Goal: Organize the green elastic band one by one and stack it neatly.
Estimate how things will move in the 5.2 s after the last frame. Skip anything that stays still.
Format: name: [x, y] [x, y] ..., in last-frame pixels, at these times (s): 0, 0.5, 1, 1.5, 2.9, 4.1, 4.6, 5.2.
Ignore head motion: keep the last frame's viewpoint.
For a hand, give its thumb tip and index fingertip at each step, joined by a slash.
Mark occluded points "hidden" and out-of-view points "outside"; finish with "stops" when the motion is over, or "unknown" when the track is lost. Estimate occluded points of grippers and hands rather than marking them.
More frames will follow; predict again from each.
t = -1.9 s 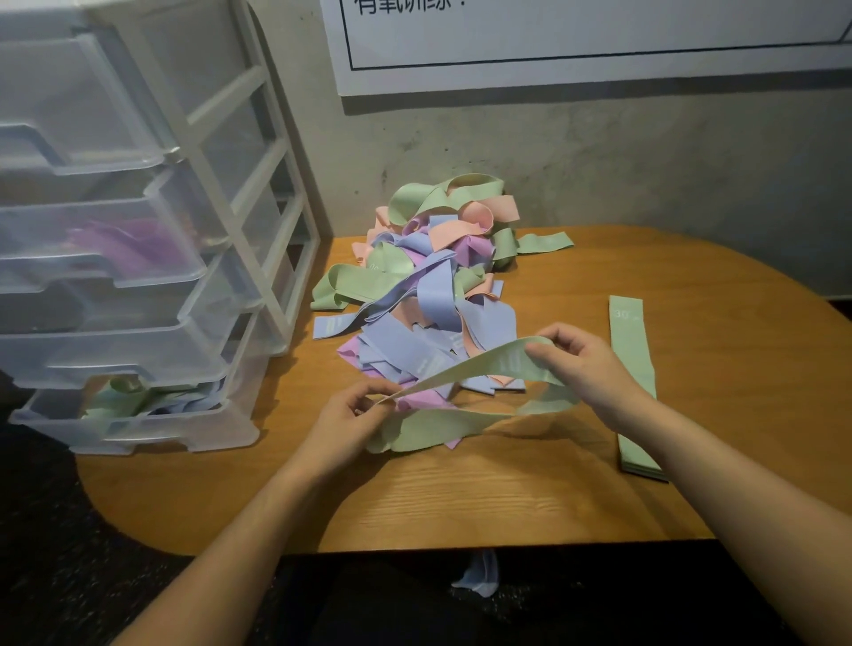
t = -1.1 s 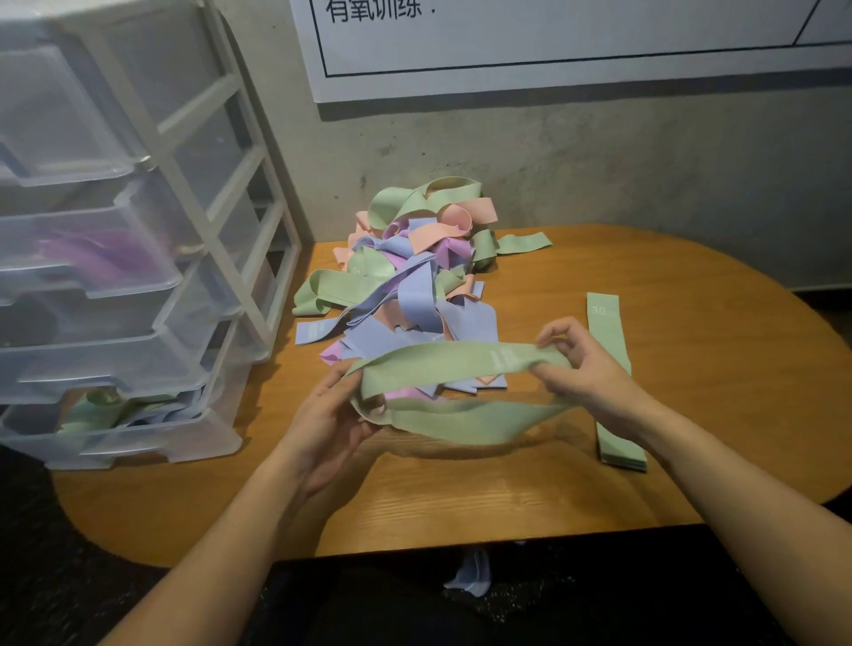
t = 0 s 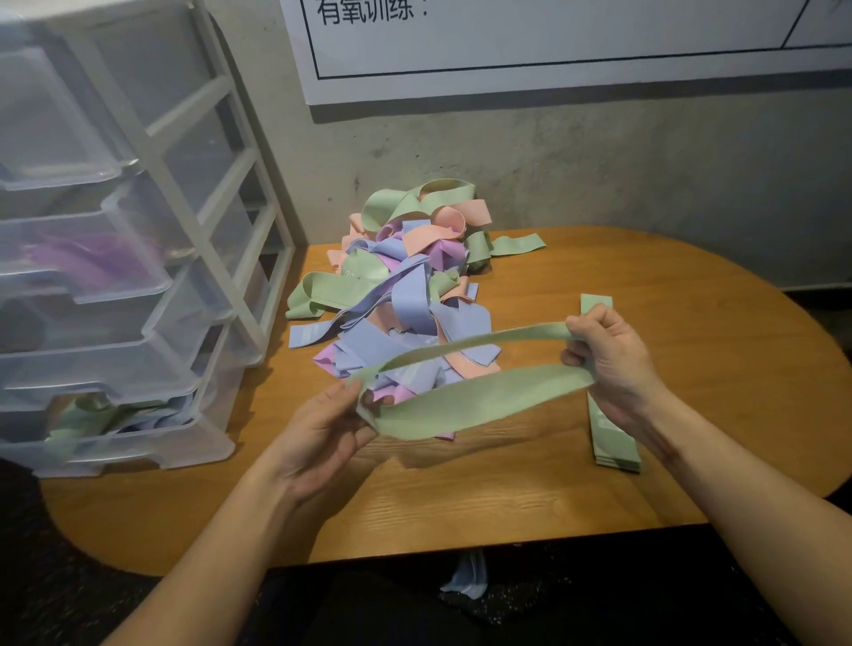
green elastic band: [479, 397] [456, 384] [475, 391] [508, 389] [577, 341] [619, 370] [618, 377] [619, 379]
left hand: [362, 385]/[380, 385] [373, 373]/[363, 393] [393, 411]/[379, 400] [506, 361]/[507, 338] [539, 274]/[551, 271] [603, 313]/[595, 300] [596, 315]/[583, 297] [594, 350]/[587, 333]
right hand: [564, 320]/[589, 335] [540, 363]/[538, 342] [554, 351]/[548, 327] [543, 347]/[505, 337] [573, 355]/[571, 352] [619, 404]/[633, 407] [623, 405]/[641, 393] [619, 397]/[624, 364]

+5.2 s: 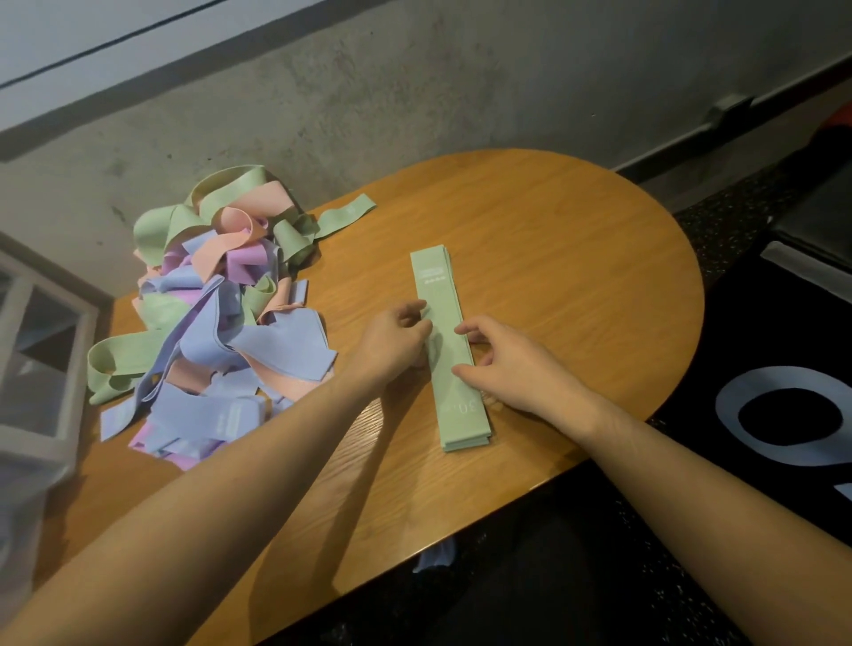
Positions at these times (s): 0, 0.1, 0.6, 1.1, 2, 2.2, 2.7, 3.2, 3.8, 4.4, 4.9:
green elastic band: [449, 346] [449, 348] [407, 373] stops
green elastic band: [126, 357] [126, 357] [126, 357] [126, 357] [126, 357] [109, 375] [79, 402] [65, 375] [168, 343] [179, 359] [186, 401]
left hand: [428, 317]/[423, 298] [432, 320]/[426, 301] [362, 336]/[368, 320] [176, 414]/[185, 403] [131, 423]/[132, 413] [131, 421]/[125, 409] [120, 424]/[59, 415] [46, 396]/[21, 380] [124, 347]/[144, 356] [52, 368]/[74, 386] [142, 404]/[151, 391]
right hand: [453, 366]/[455, 325] [449, 371]/[450, 331] [432, 363]/[431, 327] [279, 399]/[272, 375] [92, 346]/[69, 347] [107, 361]/[54, 355] [51, 407]/[71, 396] outside/[19, 384] outside/[44, 292] [142, 302]/[184, 295] [116, 377]/[79, 336]

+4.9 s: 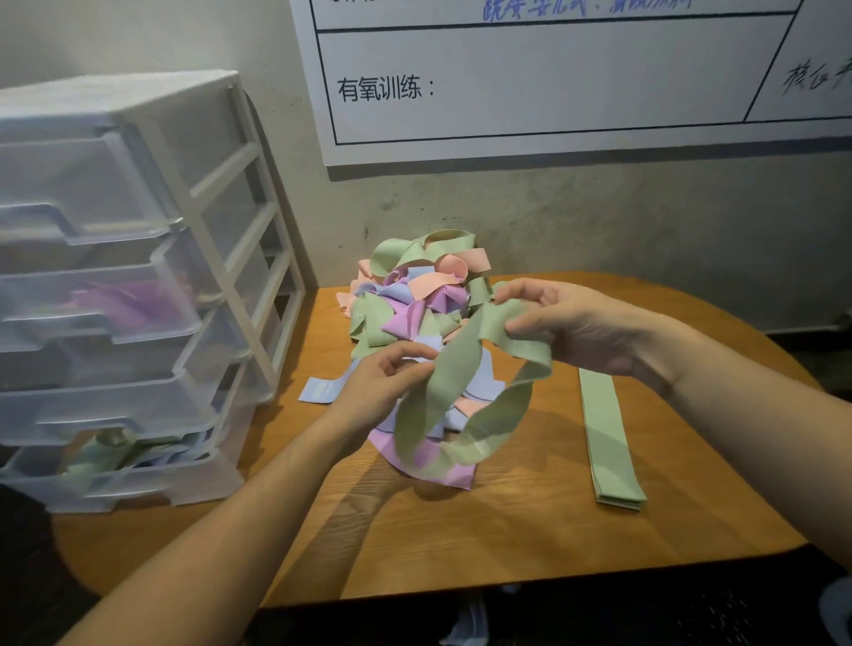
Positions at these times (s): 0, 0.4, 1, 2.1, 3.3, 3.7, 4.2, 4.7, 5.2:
green elastic band: [463, 373] [482, 388] [471, 371] [447, 382] [523, 372] [586, 381] [596, 410] [597, 420] [609, 420]
left hand: [430, 364]/[439, 358] [425, 348]/[448, 354] [471, 358]/[471, 376] [447, 332]/[471, 344] [490, 311]/[486, 281] [563, 315]/[554, 299] [590, 338]/[580, 321] [586, 348]/[576, 328] [598, 387]/[588, 371]
right hand: [502, 336]/[493, 306] [467, 354]/[436, 311] [449, 305]/[447, 304] [455, 350]/[449, 352] [551, 410]/[542, 398] [617, 414]/[612, 397] [620, 435]/[617, 420] [620, 444]/[641, 459] [639, 454]/[633, 435]

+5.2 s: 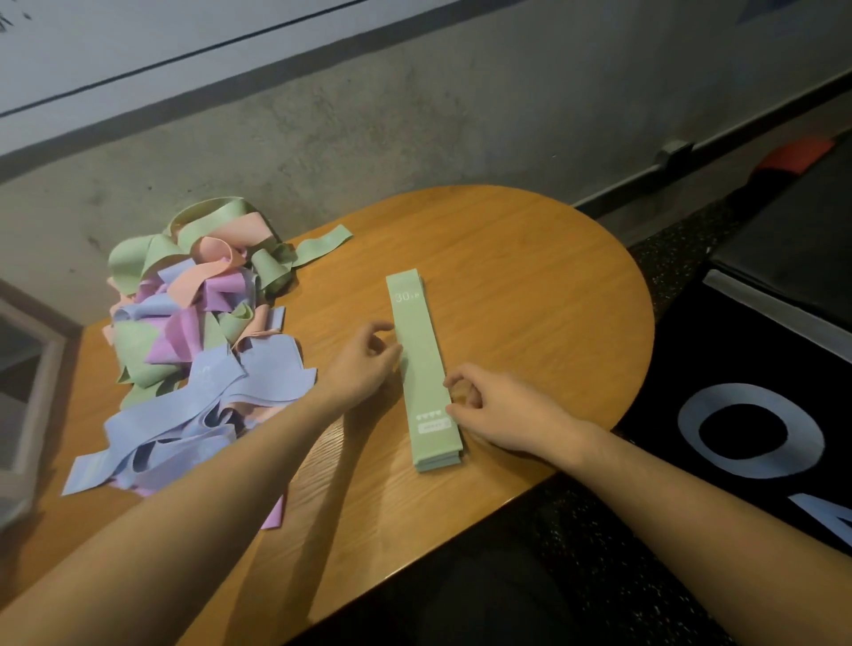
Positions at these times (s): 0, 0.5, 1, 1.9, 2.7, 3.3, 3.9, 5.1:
green elastic band: [423, 369] [419, 362] [419, 367] [414, 395] stops
green elastic band: [141, 356] [141, 356] [141, 356] [141, 356] [141, 356] [132, 360] [130, 397] [240, 400]
left hand: [402, 339]/[395, 321] [444, 465]/[429, 398] [443, 462]/[433, 435] [279, 467]/[286, 447] [145, 420]/[144, 409] [141, 422]/[120, 395] [157, 427]/[118, 387] [188, 441]/[150, 411]
right hand: [446, 403]/[443, 381] [437, 426]/[435, 408] [437, 454]/[435, 445] [344, 459]/[345, 449] [170, 389]/[159, 384] [147, 367]/[156, 364] [149, 407]/[152, 398] [250, 355]/[199, 351]

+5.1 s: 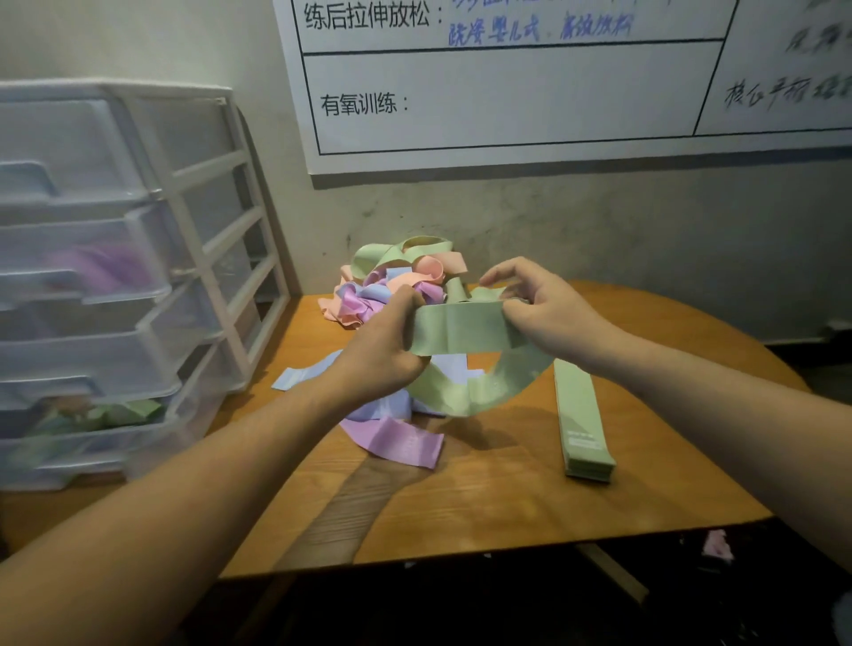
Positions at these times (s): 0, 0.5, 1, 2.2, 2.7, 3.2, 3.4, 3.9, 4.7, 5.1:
green elastic band: [473, 340] [507, 383] [502, 432] [526, 424] [517, 390] [453, 370] [453, 383] [459, 389] [520, 379] [566, 395]
left hand: [433, 351]/[431, 316] [470, 350]/[462, 349] [490, 372]/[476, 373] [499, 312]/[536, 321] [506, 336]/[517, 331] [415, 322]/[433, 313] [401, 346]/[409, 340] [414, 351]/[408, 335] [515, 340]/[514, 310] [567, 335]/[553, 305]
right hand: [510, 301]/[482, 286] [498, 341]/[497, 342] [528, 361]/[538, 358] [527, 328]/[539, 324] [546, 348]/[561, 376] [549, 479]/[533, 461] [548, 431]/[563, 425] [551, 433]/[534, 402] [572, 359]/[567, 358] [580, 309]/[579, 309]

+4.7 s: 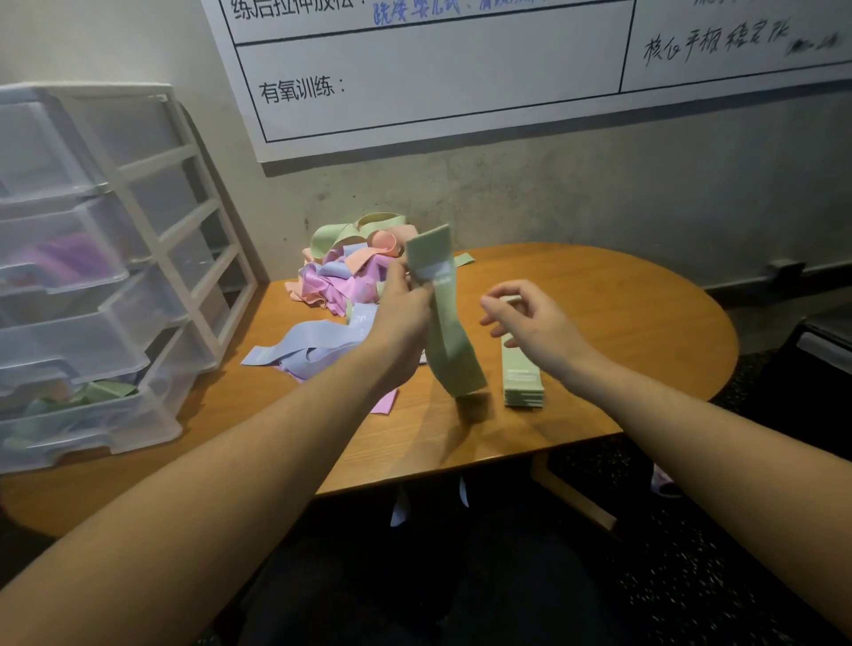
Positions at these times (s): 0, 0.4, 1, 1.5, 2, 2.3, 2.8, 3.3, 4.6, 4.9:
green elastic band: [445, 320] [486, 328] [528, 305] [525, 337] [526, 347] [524, 345] [519, 331] [515, 327] [477, 345] [477, 345]
left hand: [437, 286]/[434, 260] [482, 277]/[470, 253] [512, 279]/[515, 271] [509, 302]/[501, 285] [508, 311]/[505, 302] [507, 307]/[504, 302] [500, 306]/[499, 303] [516, 357]/[517, 348] [372, 324]/[371, 320] [376, 325]/[371, 313]
right hand: [483, 296]/[484, 297] [492, 253]/[491, 253] [523, 255]/[518, 255] [529, 286]/[527, 286] [520, 290]/[525, 303] [519, 291]/[532, 293] [535, 328]/[539, 321] [524, 363]/[525, 358] [386, 286]/[388, 282] [380, 291]/[388, 293]

